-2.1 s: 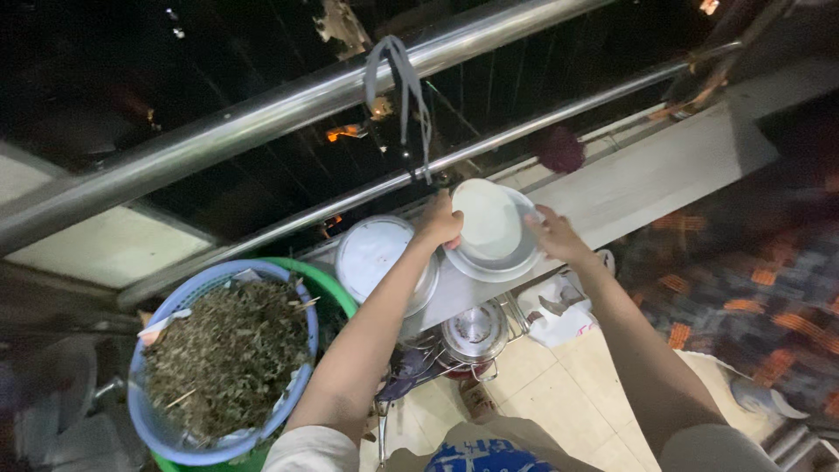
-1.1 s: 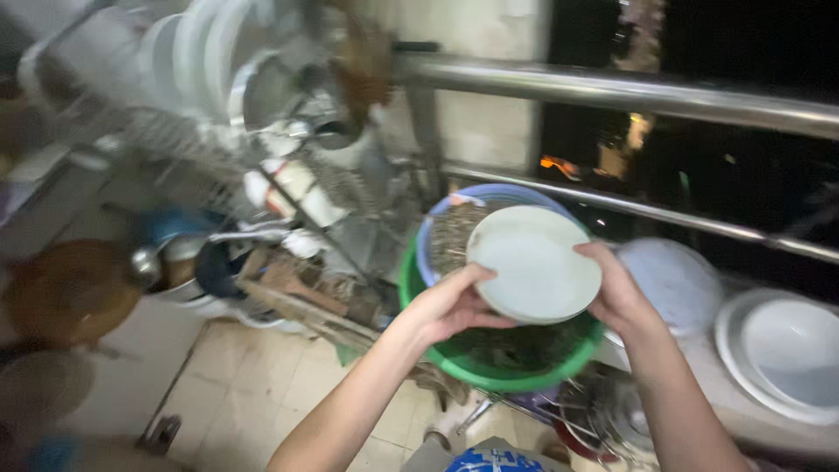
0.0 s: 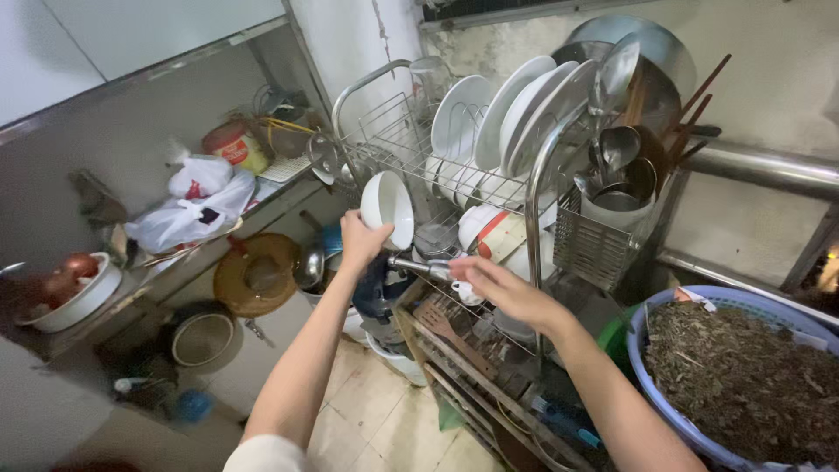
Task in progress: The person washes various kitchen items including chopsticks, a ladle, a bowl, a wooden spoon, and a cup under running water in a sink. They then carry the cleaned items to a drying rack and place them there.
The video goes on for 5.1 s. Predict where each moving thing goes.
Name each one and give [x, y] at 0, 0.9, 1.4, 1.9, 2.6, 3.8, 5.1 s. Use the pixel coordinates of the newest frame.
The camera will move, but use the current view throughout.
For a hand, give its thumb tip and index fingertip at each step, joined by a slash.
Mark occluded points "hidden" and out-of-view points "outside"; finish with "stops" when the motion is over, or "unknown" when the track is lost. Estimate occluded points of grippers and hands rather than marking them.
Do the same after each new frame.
small white bowl: [388, 210] [426, 159] stops
left hand: [391, 225]/[365, 212] [430, 181]/[417, 153] [438, 204]/[435, 200] [495, 280]/[518, 250] outside outside outside/[805, 370]
right hand: [471, 272]/[452, 268] [461, 230]/[488, 195] [460, 243]/[492, 202] [617, 333]/[606, 263] outside outside outside

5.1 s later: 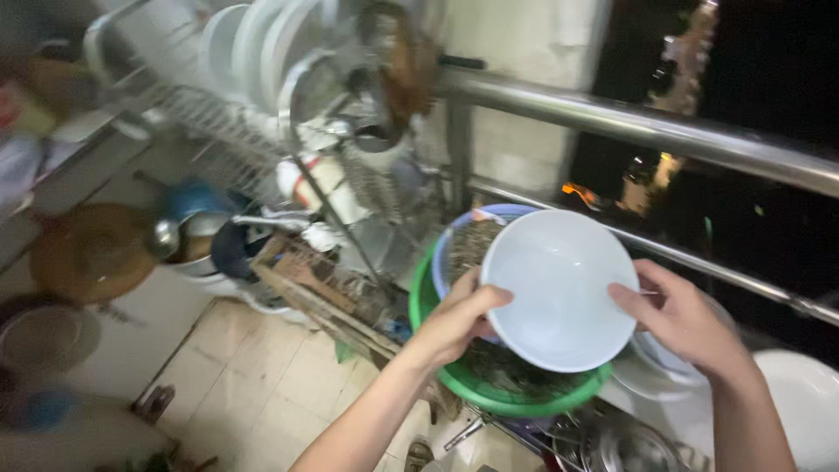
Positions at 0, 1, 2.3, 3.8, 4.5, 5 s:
large bluish-white bowl: [560, 288] [149, 166] [202, 91] [197, 129] [103, 160] [118, 13]
left hand: [506, 292]/[508, 271] [169, 192]/[119, 169] [221, 122]/[182, 84] [214, 141]/[162, 124] [62, 168]/[44, 131] [122, 41]/outside
right hand: [614, 292]/[609, 282] [258, 271]/[255, 268] [217, 198]/[222, 180] [235, 199]/[243, 179] [172, 175]/[173, 157] [134, 111]/[141, 99]

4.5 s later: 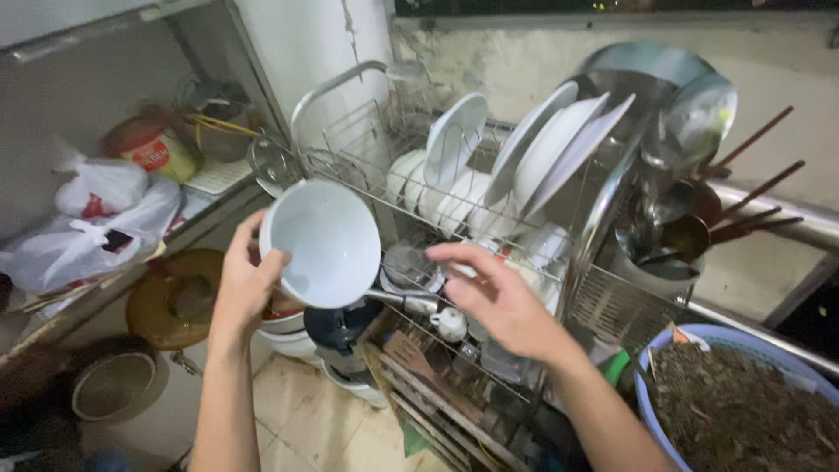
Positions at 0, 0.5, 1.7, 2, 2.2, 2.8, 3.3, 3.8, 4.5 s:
large bluish-white bowl: [321, 244] [369, 98] [380, 148] stops
left hand: [289, 254]/[272, 209] [367, 124]/[358, 57] [414, 166]/[398, 164] outside outside outside outside outside outside/[838, 435]
right hand: [458, 290]/[441, 261] [496, 228]/[470, 206] [664, 233]/[613, 164] outside outside outside outside outside outside

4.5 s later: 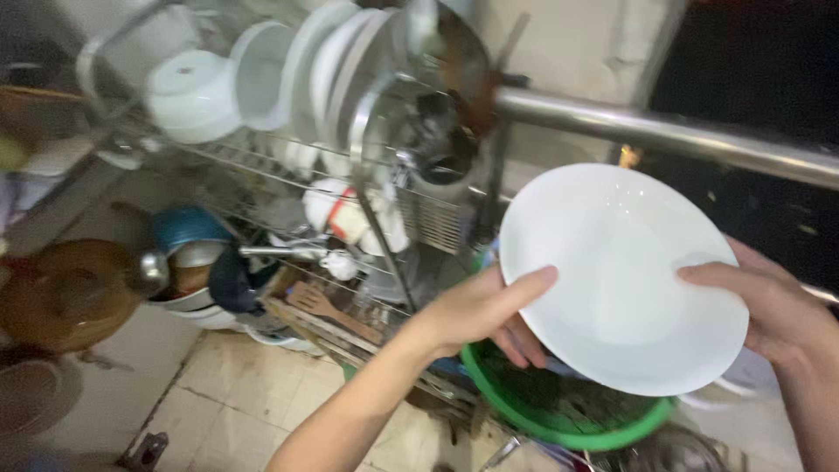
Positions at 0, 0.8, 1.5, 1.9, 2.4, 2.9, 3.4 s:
white deep plate: [623, 278] outside [253, 50] [252, 74] [286, 83] [288, 59] [288, 59]
left hand: [543, 277]/[552, 282] [157, 169]/[156, 147] [194, 157]/[173, 118] [191, 160]/[172, 125] [229, 141]/[216, 106] [234, 140]/[241, 93] [439, 282]/[486, 226]
right hand: [686, 273]/[681, 247] outside outside/[222, 20] [271, 29]/[228, 48] [335, 49]/[286, 48] [365, 56]/[333, 3] [781, 297]/[719, 243]

